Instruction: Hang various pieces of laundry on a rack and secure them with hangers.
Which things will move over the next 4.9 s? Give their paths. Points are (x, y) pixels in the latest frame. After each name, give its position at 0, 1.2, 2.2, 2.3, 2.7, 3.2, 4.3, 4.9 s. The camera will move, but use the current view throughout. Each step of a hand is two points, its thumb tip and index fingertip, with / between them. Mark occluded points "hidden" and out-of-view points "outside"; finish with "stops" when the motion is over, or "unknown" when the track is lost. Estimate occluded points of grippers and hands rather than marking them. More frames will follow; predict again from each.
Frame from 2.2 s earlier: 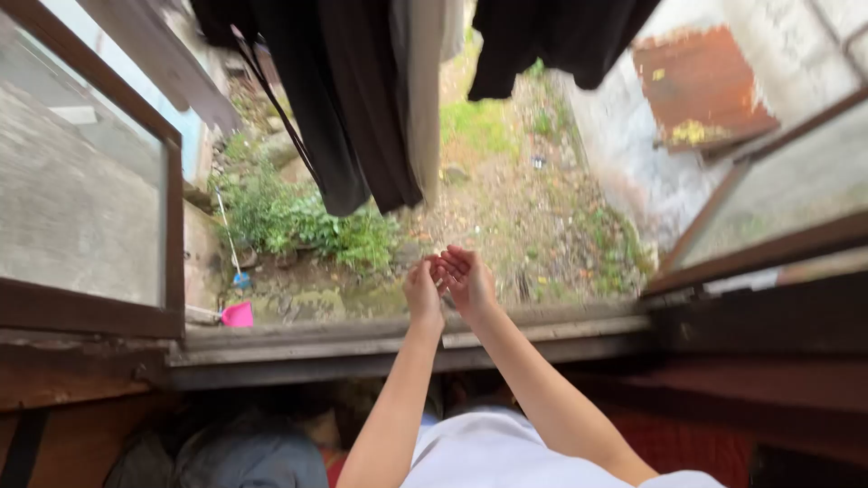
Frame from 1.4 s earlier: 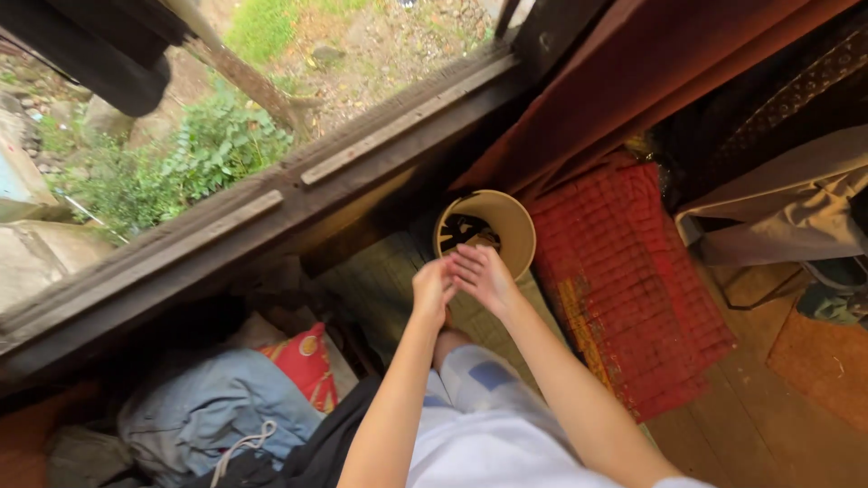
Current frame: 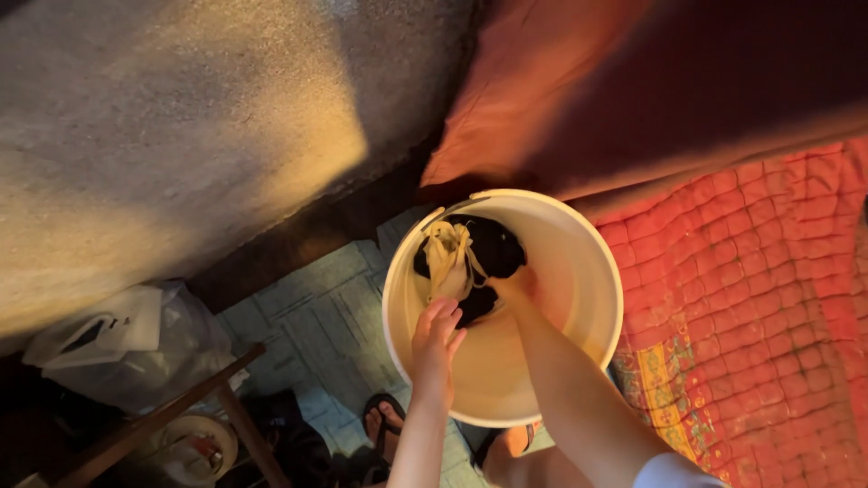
small black ribbed garment: (495, 258) outside hidden hidden hidden hidden hidden hidden
left hand: (443, 313)/(444, 297) (520, 408)/(629, 420) unknown
right hand: (487, 282)/(511, 273) outside unknown

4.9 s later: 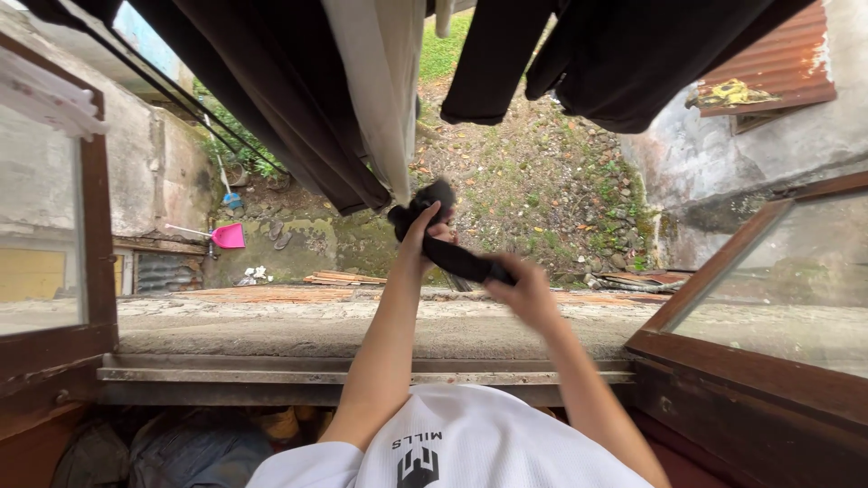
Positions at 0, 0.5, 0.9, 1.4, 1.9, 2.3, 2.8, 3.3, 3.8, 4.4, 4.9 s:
small black ribbed garment: (445, 247) (453, 232) (441, 232) (410, 215) (426, 229) (413, 246) (403, 231) (395, 230) (403, 229) (386, 274) (276, 421)
left hand: (433, 207)/(450, 210) (449, 249)/(465, 245) (434, 252)/(446, 259) (431, 248)/(427, 258) (423, 248)/(431, 265) (403, 255)/(434, 253) (430, 239)/(423, 257) (422, 245)/(415, 258) (418, 251)/(412, 246) (369, 285)/(368, 259) (235, 439)/(234, 409)
right hand: (488, 287)/(482, 258) (460, 195)/(437, 177) (469, 203)/(417, 196) (396, 212)/(398, 197) (436, 182)/(401, 200) (413, 210)/(408, 202) (389, 206)/(394, 210) (385, 210)/(391, 212) (401, 203)/(403, 193) (418, 265)/(413, 237) (319, 365)/(286, 380)

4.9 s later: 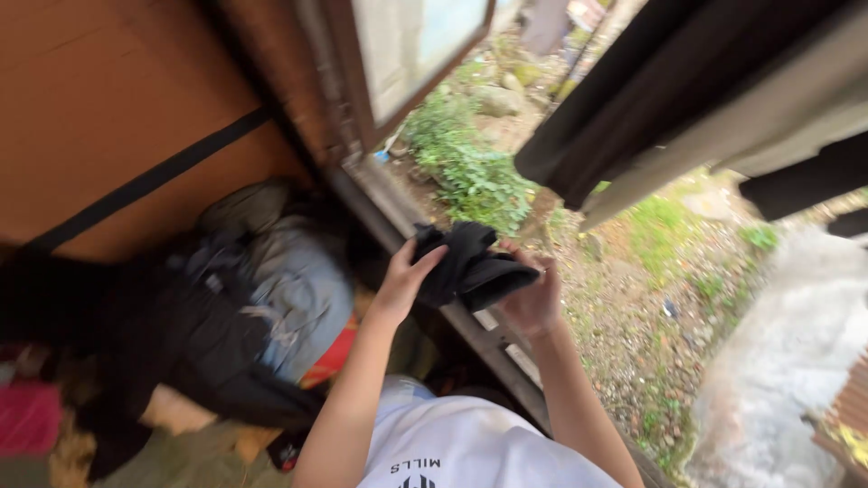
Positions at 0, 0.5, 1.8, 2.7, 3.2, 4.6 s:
small black ribbed garment: (469, 266) (373, 292) hidden hidden outside (615, 271)
left hand: (438, 251)/(441, 237) (394, 346)/(328, 246) unknown
right hand: (542, 255)/(507, 247) (392, 267)/(396, 254) unknown

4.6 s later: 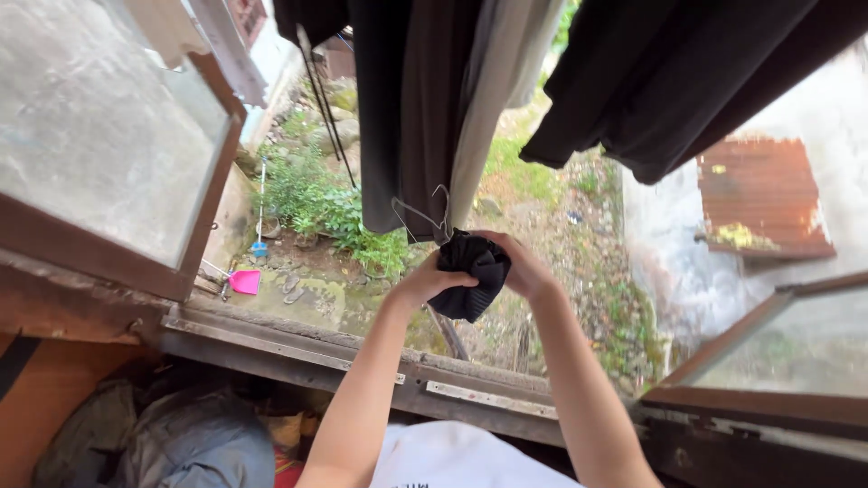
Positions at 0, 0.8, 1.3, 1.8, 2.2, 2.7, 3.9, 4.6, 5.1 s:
small black ribbed garment: (472, 271) (464, 284) (476, 277) (476, 263) (488, 241) (508, 258) (508, 239) (541, 229) (539, 253)
thin wire hanger: (437, 224) (495, 255) (526, 283) (525, 231) (497, 196) (535, 211) (524, 194) (547, 180) (546, 183)
left hand: (474, 282)/(472, 254) (458, 290)/(456, 272) (453, 266)/(453, 264) (406, 269)/(402, 257) (468, 254)/(467, 229) (507, 237)/(502, 235) (494, 223)/(487, 199) (491, 256)/(495, 247) (511, 268)/(503, 280)
right hand: (497, 229)/(470, 237) (497, 261)/(490, 272) (516, 277)/(508, 275) (550, 240)/(544, 240) (525, 235)/(516, 229) (557, 241)/(542, 234) (527, 219)/(530, 218) (572, 209)/(570, 208) (561, 221)/(562, 215)

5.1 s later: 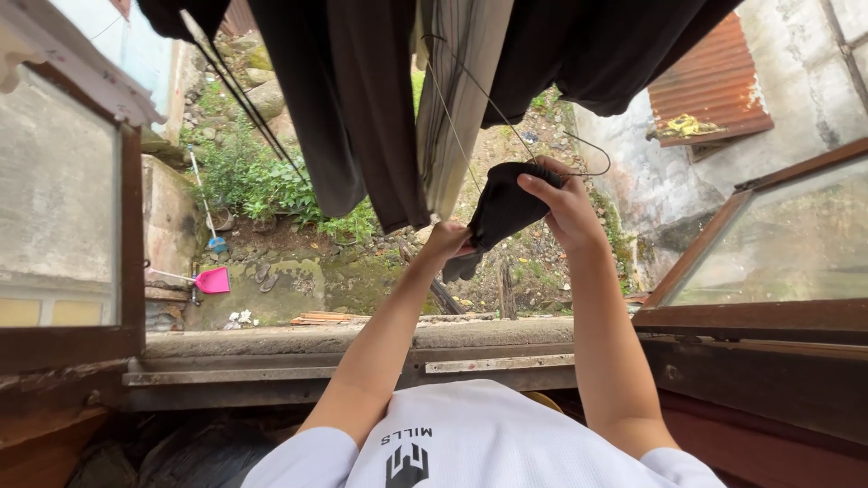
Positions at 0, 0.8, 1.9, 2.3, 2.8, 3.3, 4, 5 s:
small black ribbed garment: (505, 210) (428, 221) (469, 230) (473, 237) (486, 230) (480, 238) (486, 237) (461, 217)
thin wire hanger: (499, 140) hidden (463, 168) (464, 165) (465, 160) (473, 164) (485, 168) (439, 174)
left hand: (479, 226)/(473, 239) (440, 178)/(445, 191) (465, 180)/(473, 192) (474, 207)/(467, 208) (466, 172)/(469, 191) (453, 198)/(430, 207) (474, 207)/(441, 211) (454, 179)/(471, 198)
right hand: (523, 180)/(522, 171) (553, 203)/(543, 209) (484, 227)/(484, 216) (518, 194)/(502, 199) (497, 232)/(494, 215) (506, 197)/(498, 198) (522, 187)/(509, 191) (485, 230)/(477, 223)

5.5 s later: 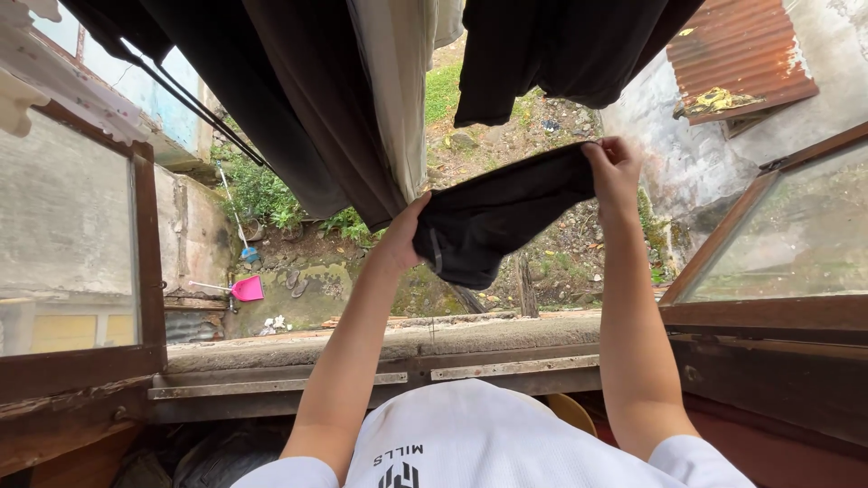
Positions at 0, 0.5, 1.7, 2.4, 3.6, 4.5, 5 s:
small black ribbed garment: (495, 214) (456, 206) (471, 238) (469, 223) (510, 196) (465, 219) (470, 214)
thin wire hanger: (429, 230) (417, 184) (482, 241) (466, 207) (521, 157) (561, 177) (535, 201)
left hand: (429, 191)/(448, 208) (433, 174)/(454, 182) (433, 209)/(445, 214) (441, 230)/(435, 217) (462, 210)/(463, 209) (470, 176)/(456, 182) (481, 204)/(465, 189)
right hand: (584, 148)/(585, 149) (456, 259)/(461, 239) (489, 199)/(490, 205) (488, 188)/(487, 197) (575, 141)/(567, 151) (580, 176)/(575, 188) (517, 214)/(531, 204)

